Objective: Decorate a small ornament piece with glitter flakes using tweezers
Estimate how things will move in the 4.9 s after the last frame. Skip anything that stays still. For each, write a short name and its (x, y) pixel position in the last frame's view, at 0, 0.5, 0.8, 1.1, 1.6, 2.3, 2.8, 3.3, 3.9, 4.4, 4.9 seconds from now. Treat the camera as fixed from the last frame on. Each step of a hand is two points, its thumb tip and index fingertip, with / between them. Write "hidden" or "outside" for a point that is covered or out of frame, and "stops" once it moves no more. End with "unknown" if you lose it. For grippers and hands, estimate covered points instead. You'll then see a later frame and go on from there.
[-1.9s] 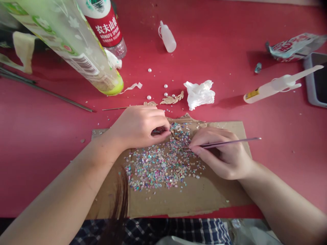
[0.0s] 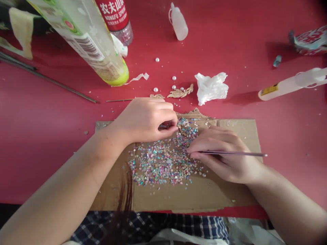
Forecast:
purple tweezers: (223, 152) (220, 149) (220, 147) (221, 146) (222, 144) (227, 147) (226, 148) (224, 148) (241, 133) (236, 133) (236, 134)
right hand: (192, 152)/(190, 157) (190, 150)/(189, 154) (190, 149)/(189, 154) (190, 149)/(190, 154) (192, 149)/(191, 155) (194, 151)/(194, 158) (194, 149)/(193, 156) (193, 149)/(192, 155) (204, 135)/(202, 138) (199, 133)/(198, 137) (198, 134)/(197, 138)

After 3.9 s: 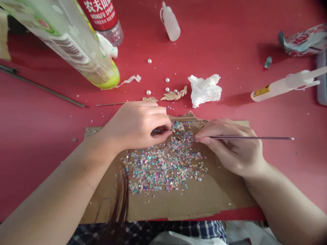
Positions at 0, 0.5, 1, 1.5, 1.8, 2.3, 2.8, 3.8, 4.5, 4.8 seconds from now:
purple tweezers: (236, 137) (231, 138) (230, 139) (230, 137) (231, 137) (230, 134) (230, 134) (231, 134) (229, 140) (231, 139)

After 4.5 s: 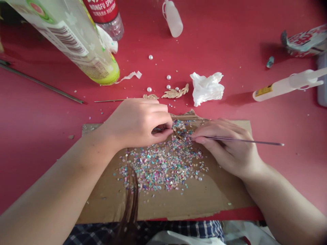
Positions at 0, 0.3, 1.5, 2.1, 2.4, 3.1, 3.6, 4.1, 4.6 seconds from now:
purple tweezers: (231, 140) (234, 138) (235, 133) (234, 133) (234, 134) (233, 131) (232, 130) (228, 132) (226, 134)
right hand: (194, 137)/(193, 141) (196, 136)/(195, 141) (197, 135)/(194, 141) stops

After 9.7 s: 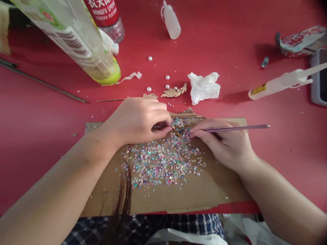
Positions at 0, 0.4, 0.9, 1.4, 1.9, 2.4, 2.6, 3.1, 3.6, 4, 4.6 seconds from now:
purple tweezers: (225, 129) (225, 128) (224, 128) (224, 128) (240, 109) (245, 100) (243, 101) (240, 100) (245, 98) (246, 99) (239, 104)
small glitter-covered ornament: (178, 125) (178, 125) (177, 124) (177, 124) (177, 124) (176, 119) (175, 111) (178, 113) (177, 108) (179, 110) (180, 115)
left hand: (170, 123)/(163, 127) (170, 123)/(163, 127) (170, 123)/(163, 127) (171, 123)/(163, 127) (173, 126)/(162, 123) (165, 116)/(160, 121) (162, 110)/(157, 115) (165, 112)/(160, 117) (164, 107)/(160, 114) (167, 110)/(163, 115) (169, 115)/(164, 118)
right hand: (195, 128)/(190, 136) (194, 129)/(190, 136) (194, 128)/(190, 136) (194, 129)/(190, 136) (212, 109)/(205, 119) (222, 98)/(210, 113) (219, 99)/(208, 112) (218, 97)/(207, 108) (221, 96)/(210, 110) (223, 95)/(209, 110) (217, 101)/(207, 112)

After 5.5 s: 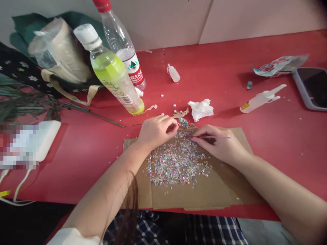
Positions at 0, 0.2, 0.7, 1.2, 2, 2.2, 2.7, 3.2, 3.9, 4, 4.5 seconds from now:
purple tweezers: (207, 137) (207, 144) (212, 137) (210, 138) (204, 160) (203, 162) (205, 156) (207, 156) (208, 155) stops
right hand: (192, 138)/(195, 139) (191, 146)/(193, 147) (194, 137)/(193, 140) (193, 139)/(193, 144) (187, 161)/(182, 158) (187, 163)/(183, 163) (188, 155)/(184, 156) (190, 155)/(187, 159) (190, 153)/(188, 159) stops

